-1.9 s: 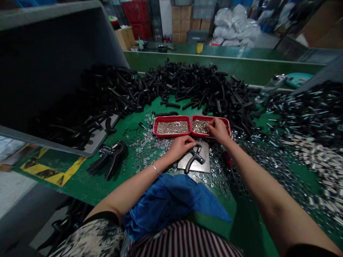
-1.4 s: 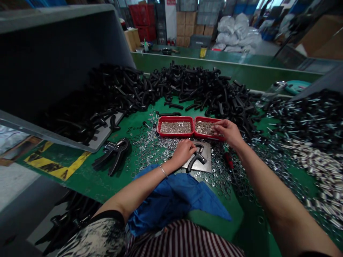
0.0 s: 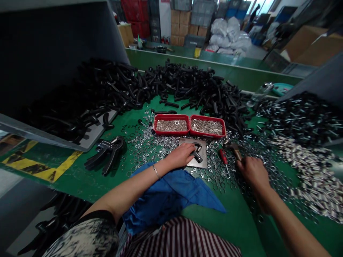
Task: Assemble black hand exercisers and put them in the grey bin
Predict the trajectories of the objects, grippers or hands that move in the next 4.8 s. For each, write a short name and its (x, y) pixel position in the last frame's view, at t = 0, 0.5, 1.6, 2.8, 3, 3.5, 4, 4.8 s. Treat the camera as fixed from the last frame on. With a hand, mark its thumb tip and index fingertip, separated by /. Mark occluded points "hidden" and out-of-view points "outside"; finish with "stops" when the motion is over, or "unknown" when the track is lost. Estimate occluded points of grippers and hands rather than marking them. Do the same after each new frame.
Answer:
wooden-handled hammer: (242, 161) (216, 151) (244, 157) stops
red-handled screwdriver: (224, 159) hidden (221, 154) (206, 142) (199, 138) (210, 142) (201, 139) (220, 146)
left hand: (194, 157)/(198, 151) (194, 159)/(198, 150) (198, 157)/(191, 147) (194, 159)/(190, 148) (194, 159)/(190, 148) (194, 159)/(190, 148) (194, 158)/(190, 147) (183, 137)/(184, 134)
right hand: (241, 162)/(245, 165) (217, 157)/(218, 159) (223, 155)/(228, 159) (201, 142)/(202, 143) (193, 140)/(196, 140) (207, 142)/(207, 143) (195, 142)/(197, 142) (220, 139)/(220, 137)

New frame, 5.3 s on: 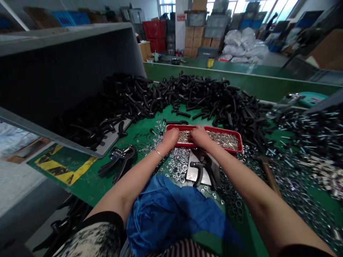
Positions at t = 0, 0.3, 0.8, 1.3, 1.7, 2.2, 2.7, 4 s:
wooden-handled hammer: (270, 176) (270, 176) (270, 176) (270, 176) (270, 176) (275, 188) hidden (244, 185)
left hand: (178, 134)/(177, 134) (190, 143)/(190, 143) (204, 164)/(201, 164) (198, 160)/(199, 158) (184, 139)/(185, 139) (178, 137)/(178, 137) (179, 134)/(180, 134) (205, 153)/(205, 154)
right hand: (191, 138)/(191, 138) (191, 135)/(191, 136) (216, 155)/(217, 157) (208, 166)/(207, 166) (207, 165)/(206, 166) (256, 175)/(258, 172) unknown

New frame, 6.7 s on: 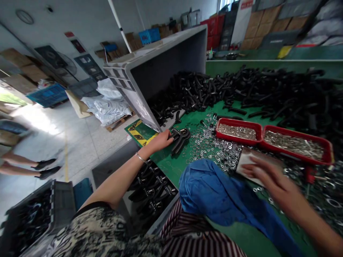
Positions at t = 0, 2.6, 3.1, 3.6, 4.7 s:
black hand exerciser: (176, 136) (113, 168) (128, 168) (135, 164) hidden
left hand: (173, 139)/(171, 138) (109, 173)/(111, 172) (125, 169)/(124, 169) (129, 165)/(128, 164) (200, 152)/(192, 138)
right hand: (240, 168)/(232, 159) (128, 174)/(126, 170) (129, 176)/(126, 172) (128, 177)/(128, 171) (210, 194)/(204, 184)

